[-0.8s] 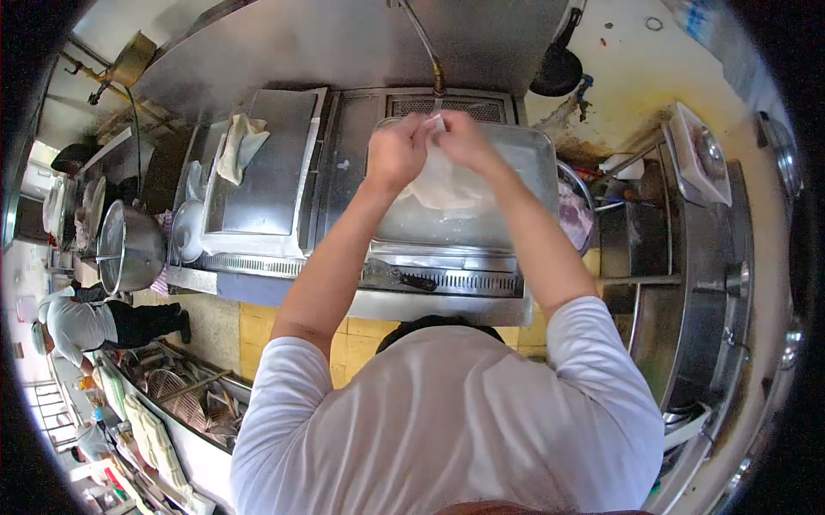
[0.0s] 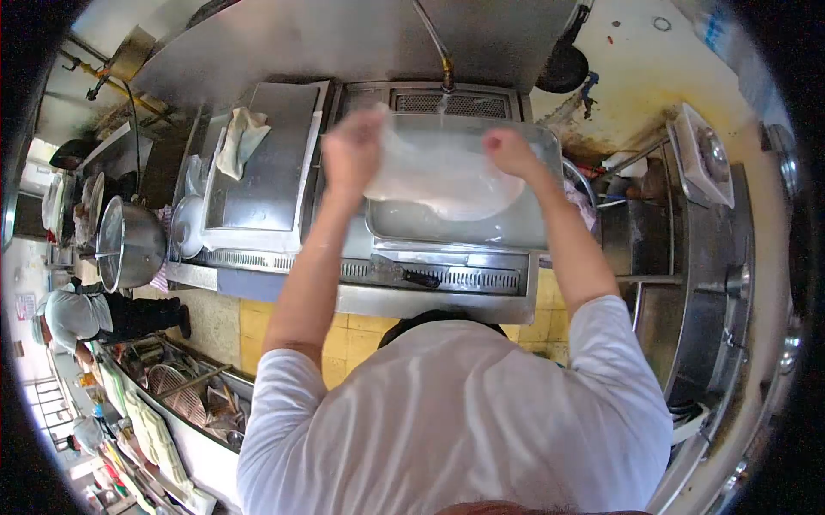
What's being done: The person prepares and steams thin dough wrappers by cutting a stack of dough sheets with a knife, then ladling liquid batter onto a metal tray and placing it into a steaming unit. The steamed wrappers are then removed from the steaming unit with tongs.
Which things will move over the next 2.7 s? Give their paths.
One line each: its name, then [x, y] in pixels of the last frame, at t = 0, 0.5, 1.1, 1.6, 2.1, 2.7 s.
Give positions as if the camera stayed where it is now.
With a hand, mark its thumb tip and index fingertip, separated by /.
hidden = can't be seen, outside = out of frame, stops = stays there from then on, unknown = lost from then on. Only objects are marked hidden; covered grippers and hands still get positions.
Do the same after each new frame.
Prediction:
wet white steaming cloth: [445, 178] [442, 194] [433, 155] [410, 149] [411, 150] [432, 167]
left hand: [377, 122]/[378, 116] [387, 181]/[382, 181] [366, 93]/[370, 83] [309, 98]/[313, 87] [314, 99]/[316, 91] [321, 132]/[320, 134]
right hand: [487, 149]/[483, 145] [513, 179]/[508, 173] [474, 156]/[469, 154] [494, 157]/[492, 153] [494, 157]/[489, 154] [539, 157]/[534, 154]

